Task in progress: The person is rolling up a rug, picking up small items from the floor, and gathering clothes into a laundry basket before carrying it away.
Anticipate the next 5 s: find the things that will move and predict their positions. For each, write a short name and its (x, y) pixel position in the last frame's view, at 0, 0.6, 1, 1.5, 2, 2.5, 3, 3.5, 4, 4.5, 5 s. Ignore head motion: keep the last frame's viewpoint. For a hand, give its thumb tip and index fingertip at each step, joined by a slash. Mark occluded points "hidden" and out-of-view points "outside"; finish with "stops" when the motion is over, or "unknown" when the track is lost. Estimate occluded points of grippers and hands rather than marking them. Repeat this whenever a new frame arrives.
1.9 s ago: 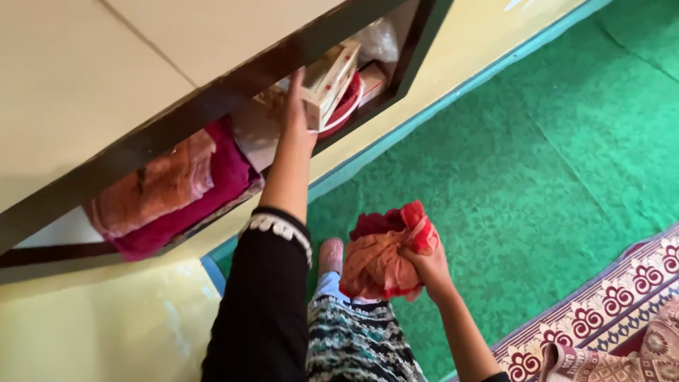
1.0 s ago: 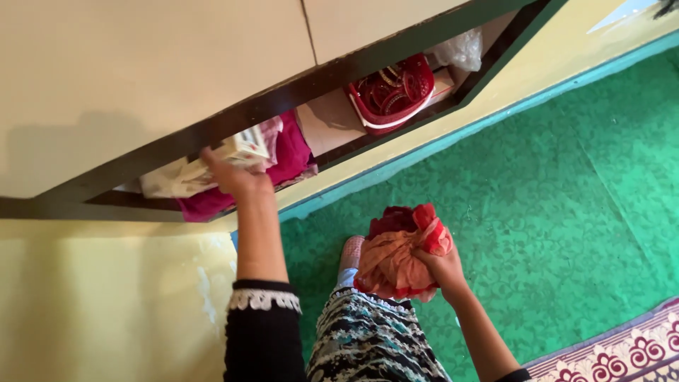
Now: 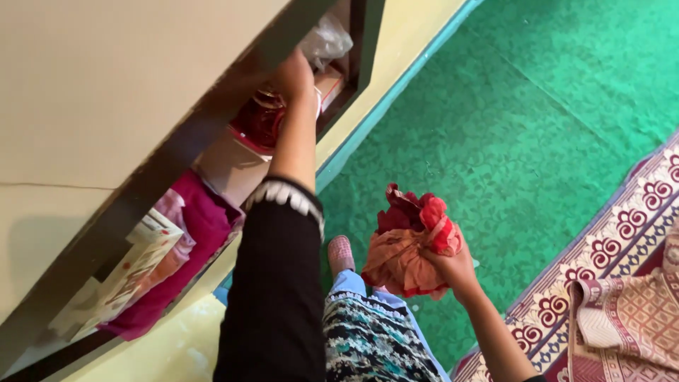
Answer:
red and peach cloth bundle: (410, 246) (394, 264) (378, 282) (384, 256) (378, 262) (393, 241) (401, 244) (407, 218) (409, 190) (492, 150) (625, 50)
clear plastic bag: (325, 42) (475, 130) (490, 259) stops
small red basket of bangles: (263, 119) (263, 119) (263, 119) (277, 115) (237, 152) (242, 141) (231, 146) (243, 154) (243, 154) (243, 154) hidden
left hand: (296, 40)/(291, 37) (505, 199)/(503, 179) (440, 203)/(436, 185) (244, 134)/(240, 140) (196, 171)/(198, 176) (241, 164)/(223, 165) (293, 154)/(269, 138) (318, 163)/(306, 141) (339, 108)/(323, 84) (442, 128)/(426, 125) (597, 20)/(614, 47)
right hand: (420, 253)/(435, 225) (400, 281)/(411, 252) (386, 283)/(394, 251) (389, 260)/(399, 230) (388, 266)/(396, 237) (400, 240)/(414, 220) (411, 239)/(425, 224) (421, 217)/(438, 198) (422, 193)/(444, 175) (501, 151)/(524, 133) (623, 84)/(641, 47)

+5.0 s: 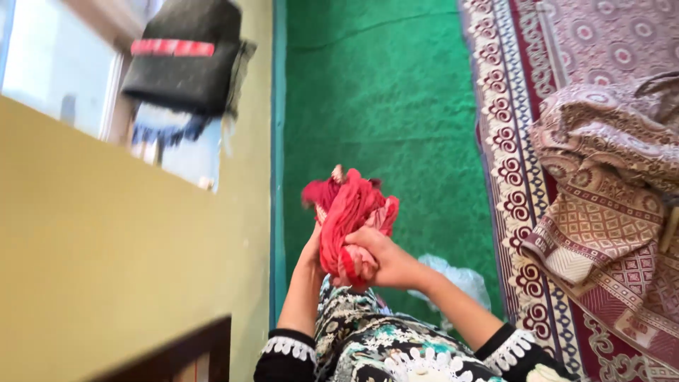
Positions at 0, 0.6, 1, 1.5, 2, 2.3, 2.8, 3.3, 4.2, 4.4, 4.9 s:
red and peach cloth bundle: (350, 223) (425, 128) (528, 89) (658, 2) outside outside outside outside outside outside outside
left hand: (321, 207)/(350, 203) (446, 55)/(458, 66) outside outside outside outside outside outside outside outside outside
right hand: (361, 264)/(349, 237) (456, 98)/(470, 71) (579, 41)/(579, 37) outside outside outside outside outside outside outside outside

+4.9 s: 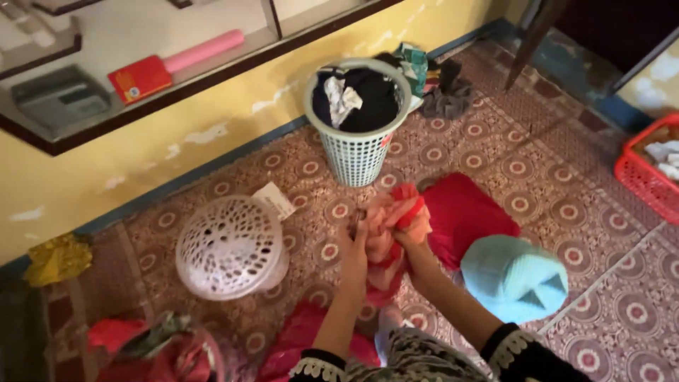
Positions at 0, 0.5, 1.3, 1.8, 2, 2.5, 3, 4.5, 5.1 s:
red and peach cloth bundle: (393, 236) (390, 127) (361, 94) (360, 87) (360, 87) (360, 87) hidden hidden hidden
left hand: (361, 224)/(354, 216) (363, 105)/(365, 106) (302, 46)/(309, 41) (288, 96)/(291, 89) (281, 128)/(281, 119) (311, 288)/(294, 274) outside outside unknown
right hand: (395, 230)/(397, 212) (392, 96)/(400, 86) (361, 29)/(355, 31) (312, 83)/(319, 83) (296, 101)/(299, 102) (294, 217)/(299, 219) (284, 345)/(291, 348) outside unknown

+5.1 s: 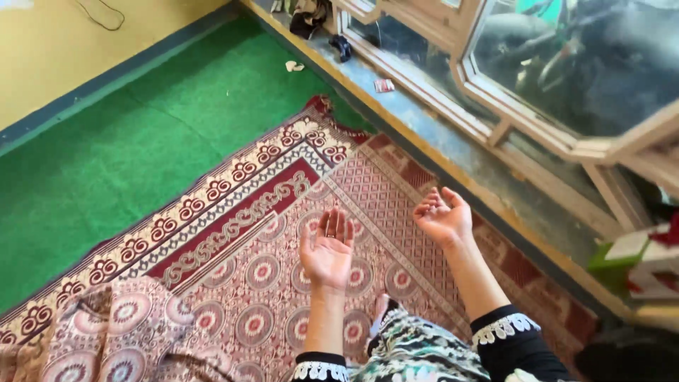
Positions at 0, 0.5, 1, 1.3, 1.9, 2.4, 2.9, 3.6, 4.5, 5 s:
dark brown and beige cloth: (308, 17) (308, 17) (308, 17) (308, 17) (308, 17) (308, 17) (308, 17) (306, 17) outside outside
left hand: (305, 223)/(324, 212) (278, 105)/(294, 96) (243, 2)/outside outside outside outside outside outside outside outside
right hand: (444, 188)/(437, 189) (378, 94)/(372, 94) (326, 6)/(319, 5) outside outside outside outside (318, 12)/(319, 15) outside outside

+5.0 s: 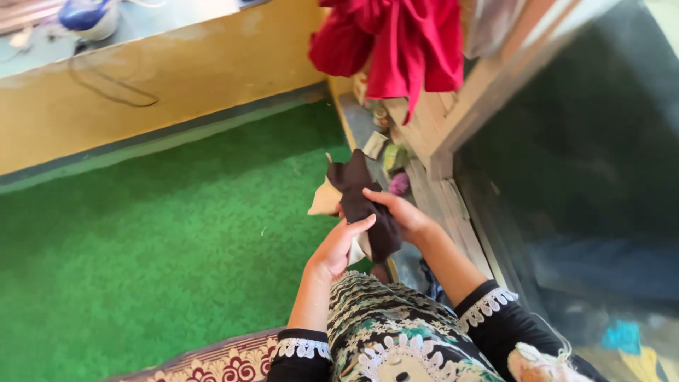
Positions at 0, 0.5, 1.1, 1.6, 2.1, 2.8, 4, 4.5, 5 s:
dark brown and beige cloth: (356, 202) (339, 211) (302, 206) (218, 205) (153, 254) (12, 311) outside outside outside
left hand: (369, 216)/(379, 211) (310, 225)/(296, 208) (278, 226)/(276, 229) (153, 239)/(184, 246) (60, 311)/(88, 273) outside outside outside outside
right hand: (370, 187)/(343, 209) (323, 182)/(316, 191) (287, 145)/(275, 151) (234, 144)/(219, 153) (157, 182)/(154, 192) (31, 233)/(31, 242) outside outside outside

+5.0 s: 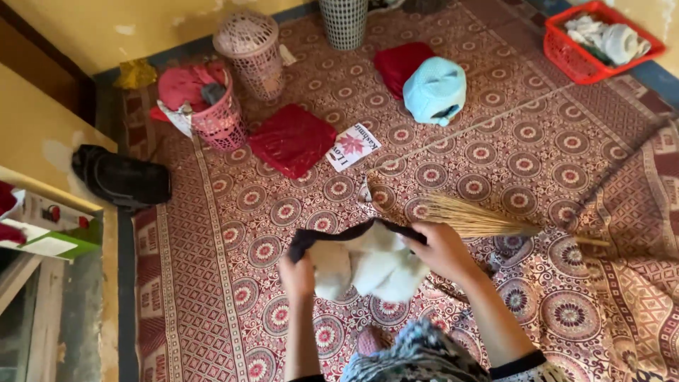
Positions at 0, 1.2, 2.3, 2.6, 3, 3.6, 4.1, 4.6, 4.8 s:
dark brown and beige cloth: (355, 257) (376, 24) outside outside outside outside outside outside outside
grey-green perforated laundry basket: (344, 21) (344, 21) (344, 21) (344, 21) (344, 21) (344, 21) (344, 21) (344, 32) (338, 35)
left hand: (308, 259)/(312, 256) outside outside outside outside outside outside outside outside
right hand: (405, 243)/(406, 247) (377, 8)/(377, 0) outside outside outside outside outside outside outside

